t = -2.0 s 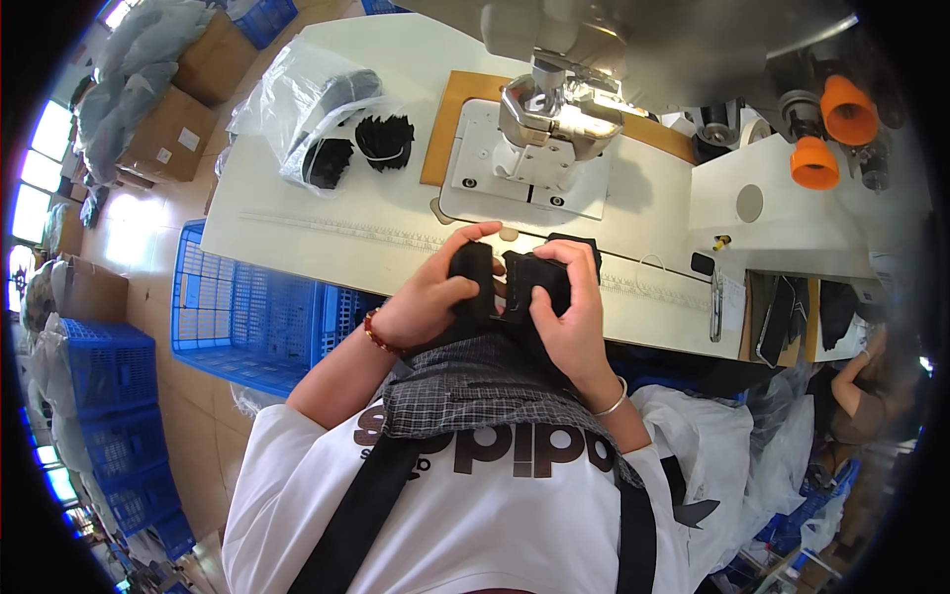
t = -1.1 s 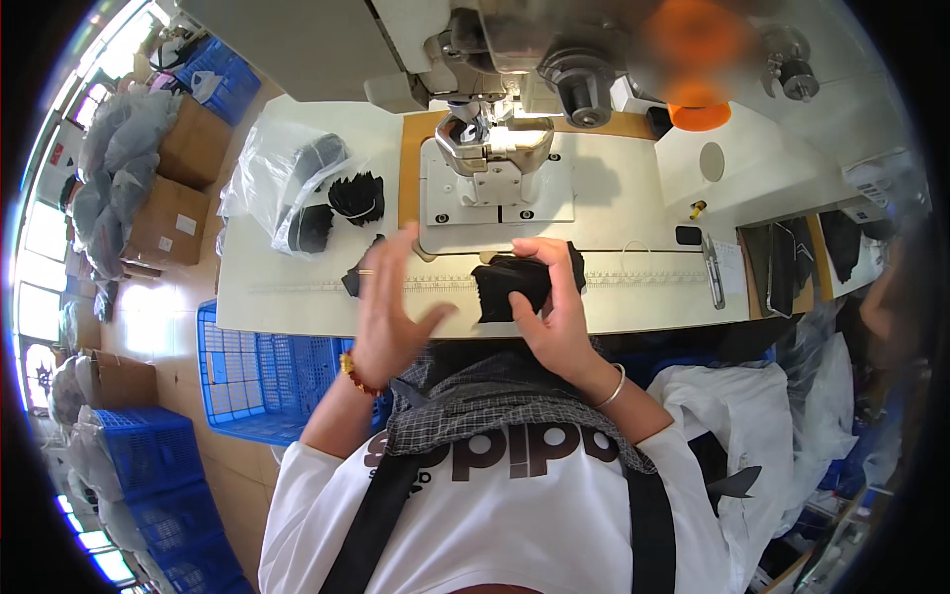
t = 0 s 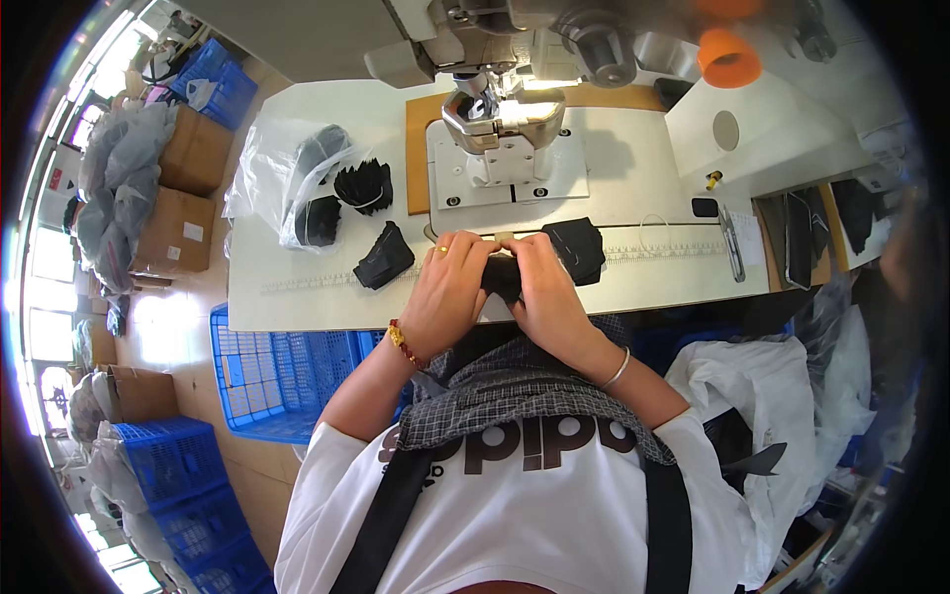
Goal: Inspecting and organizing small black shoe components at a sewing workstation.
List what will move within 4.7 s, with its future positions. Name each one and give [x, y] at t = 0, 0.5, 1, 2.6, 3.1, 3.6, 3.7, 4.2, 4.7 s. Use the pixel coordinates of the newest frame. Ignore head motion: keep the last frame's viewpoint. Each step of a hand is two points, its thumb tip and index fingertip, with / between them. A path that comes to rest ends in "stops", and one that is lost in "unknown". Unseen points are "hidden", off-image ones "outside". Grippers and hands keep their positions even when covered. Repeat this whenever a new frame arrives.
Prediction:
thick stack of black shoe pieces: [500, 276] [507, 266] [498, 267] [547, 249] [557, 275] [579, 269] stops
left hand: [476, 283]/[494, 245] [496, 283]/[504, 240] [497, 278]/[497, 246] [526, 268]/[555, 246] [536, 291]/[558, 240] [556, 291]/[573, 238] [560, 294]/[577, 239] [563, 296]/[573, 244] [567, 286]/[574, 243]
right hand: [511, 297]/[507, 250] [491, 299]/[513, 221] [574, 247]/[568, 232] [561, 286]/[596, 210] [570, 292]/[567, 250] [557, 275]/[570, 221] [572, 261]/[572, 220] [600, 241]/[581, 212] [578, 262]/[573, 222]

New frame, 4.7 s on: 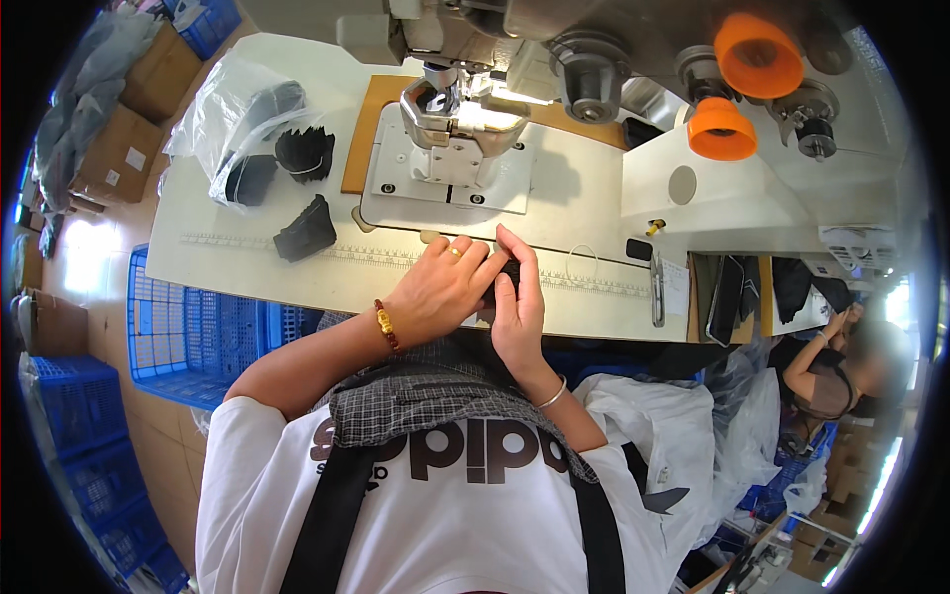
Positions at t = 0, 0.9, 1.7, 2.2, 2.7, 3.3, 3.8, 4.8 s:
thick stack of black shoe pieces: [503, 279] [447, 244] [443, 260] [440, 271] [447, 268] [487, 276] [485, 267] [481, 265]
white elastic band: [582, 257] [573, 262] [491, 288] [484, 298] hidden hidden hidden hidden
left hand: [483, 297]/[498, 257] [429, 225]/[470, 237] [432, 275]/[455, 246] [434, 292]/[459, 270] [437, 302]/[455, 256] [450, 278]/[469, 243] [447, 261]/[466, 237] [442, 263]/[450, 234]
right hand: [498, 276]/[503, 235] [568, 275]/[574, 271] [480, 290]/[487, 276] [469, 301]/[482, 277] [451, 308]/[469, 273] [491, 295]/[491, 258] [509, 284]/[494, 267] [497, 288]/[493, 264]

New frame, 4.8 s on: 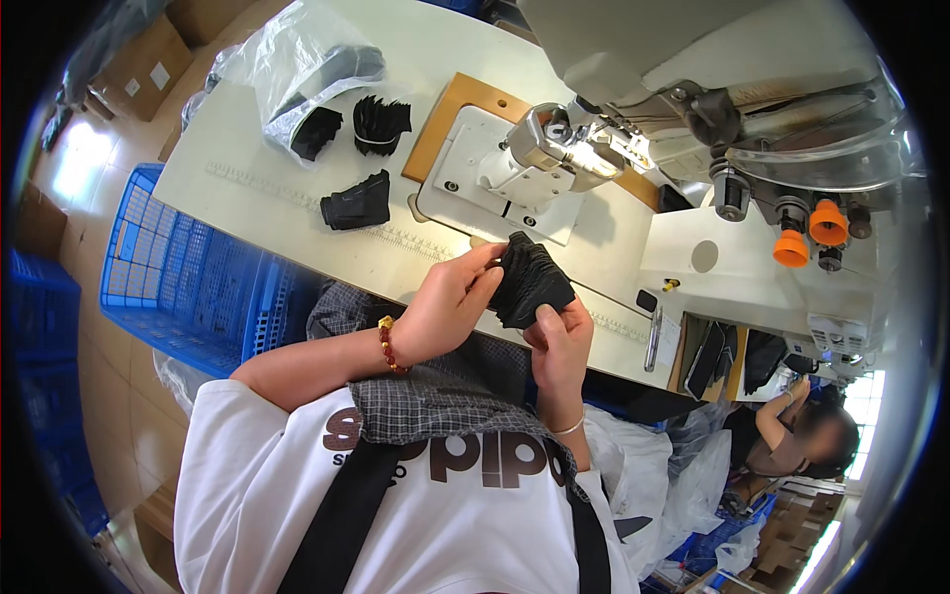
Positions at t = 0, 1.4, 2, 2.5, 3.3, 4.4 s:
thick stack of black shoe pieces: [528, 282] [548, 292] [551, 290] [529, 262] [520, 270] [531, 236]
white elastic band: hidden hidden hidden [566, 295] [554, 305] [536, 272]
left hand: [497, 272]/[506, 247] [482, 275]/[494, 263] [497, 274]/[509, 263] [489, 263]/[496, 245] [420, 251]/[459, 241] [463, 227]/[491, 209]
right hand: [537, 307]/[537, 285] [496, 330]/[524, 298] [527, 306]/[535, 276] [500, 300]/[524, 267] [550, 301]/[536, 303] [541, 294]/[543, 268]

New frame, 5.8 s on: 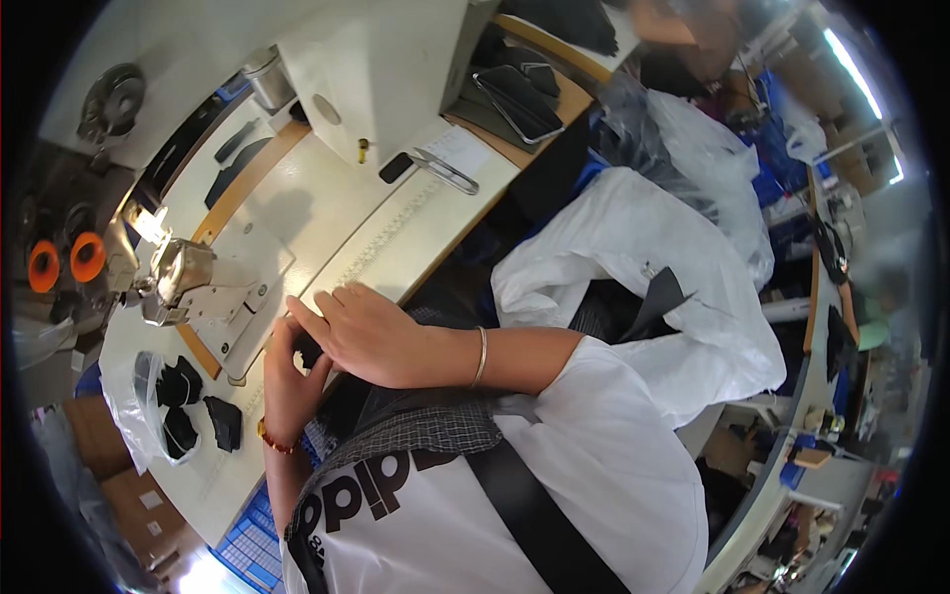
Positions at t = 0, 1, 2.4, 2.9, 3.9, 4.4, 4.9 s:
thick stack of black shoe pieces: [307, 346] [288, 182] [287, 158] stops
fanned bundle of black shoe pieces: [180, 382] [180, 382] [206, 367] [220, 378] [265, 342] [276, 358] [337, 368]
white elastic band: hidden [291, 180] [282, 160] stops
white elastic band: [182, 403] [182, 403] [209, 390] [231, 398] [279, 353] [280, 366] [312, 375]
left hand: [330, 357]/[314, 326] [300, 390]/[282, 371] [186, 394]/[195, 361] [207, 407]/[210, 377] [253, 364]/[274, 332] [272, 382]/[283, 356] [303, 399]/[347, 366]
right hand: [334, 349]/[300, 302] [291, 191]/[288, 159] [264, 403]/[222, 351] [266, 396]/[242, 379] [300, 344]/[295, 338] [297, 362]/[306, 359] [307, 314]/[316, 315]

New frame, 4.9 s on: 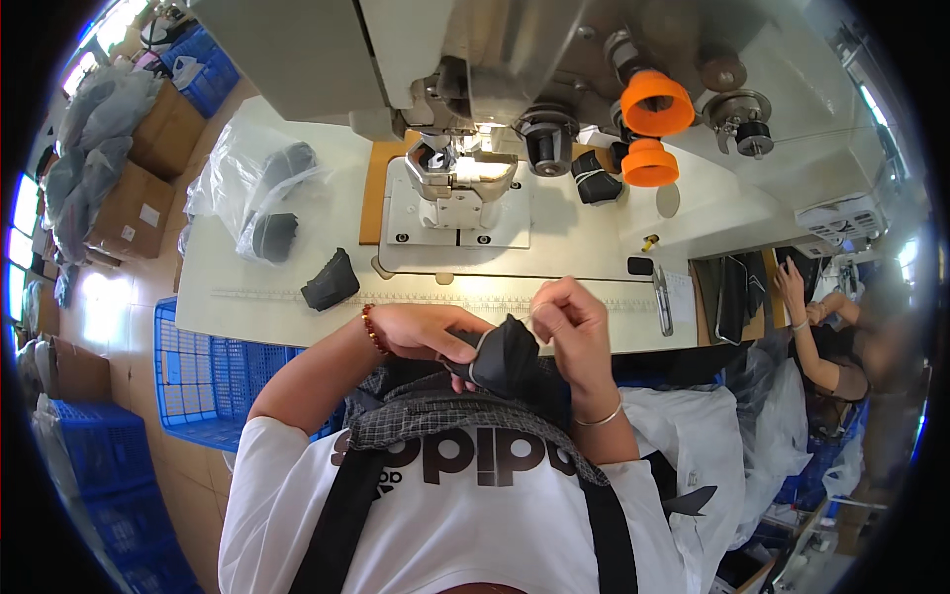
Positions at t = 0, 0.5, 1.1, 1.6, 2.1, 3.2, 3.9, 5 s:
fanned bundle of black shoe pieces: [502, 358] [499, 322] [502, 311] [498, 289] [487, 284] [472, 337] [482, 317] [481, 299]
white elastic band: [482, 345] [504, 368] [597, 270] hidden hidden hidden hidden hidden
left hand: [467, 357]/[503, 361] [456, 299]/[504, 340] [499, 325]/[509, 297] [498, 310]/[489, 270] [488, 299]/[494, 276] [479, 317]/[500, 315] [469, 291]/[497, 301] [464, 321]/[474, 257]
right hand: [533, 307]/[538, 315] [547, 394]/[554, 391] [625, 283]/[621, 286] [521, 308]/[534, 281] [499, 313]/[504, 307] [479, 341]/[486, 326] [498, 298]/[499, 292] [463, 331]/[505, 256]

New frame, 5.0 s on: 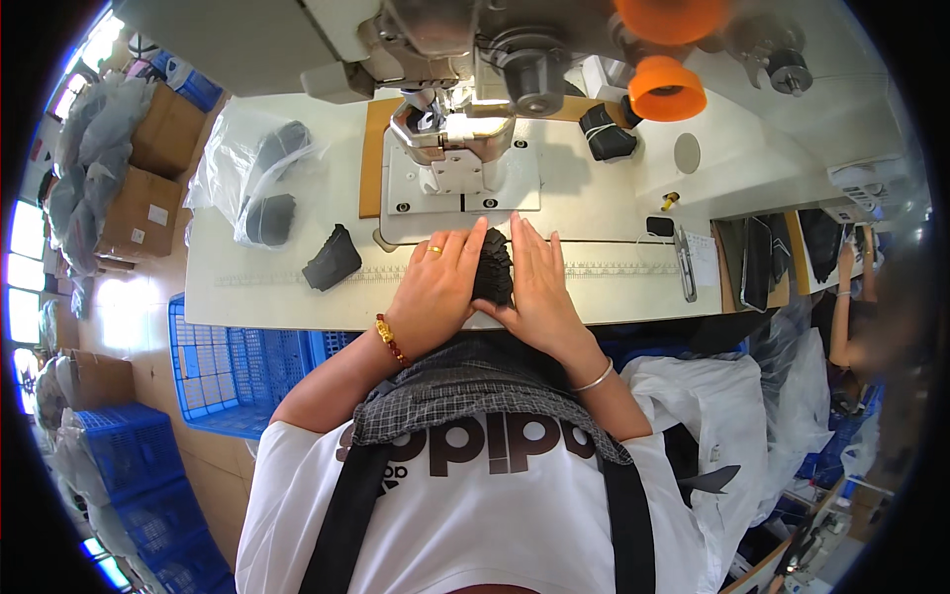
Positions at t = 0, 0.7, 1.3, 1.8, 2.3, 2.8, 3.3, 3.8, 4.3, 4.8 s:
fanned bundle of black shoe pieces: [493, 267] [486, 277] [484, 284] [482, 284] [483, 281] [492, 271] [448, 265] [444, 271] [452, 283] [459, 295]
left hand: [476, 292]/[483, 223] [480, 313]/[493, 227] [481, 305]/[487, 237] [464, 306]/[490, 236] [477, 289]/[487, 241] [480, 279]/[491, 243] [398, 229]/[475, 247] [395, 256]/[473, 249] [407, 264]/[471, 261] [406, 264]/[492, 266]
right hand: [476, 302]/[517, 220] [458, 314]/[514, 224] [454, 319]/[508, 225] [478, 321]/[512, 231] [471, 315]/[504, 225] [491, 282]/[501, 222] [518, 270]/[508, 237] [463, 297]/[479, 261] [481, 295]/[486, 269] [485, 309]/[493, 251]

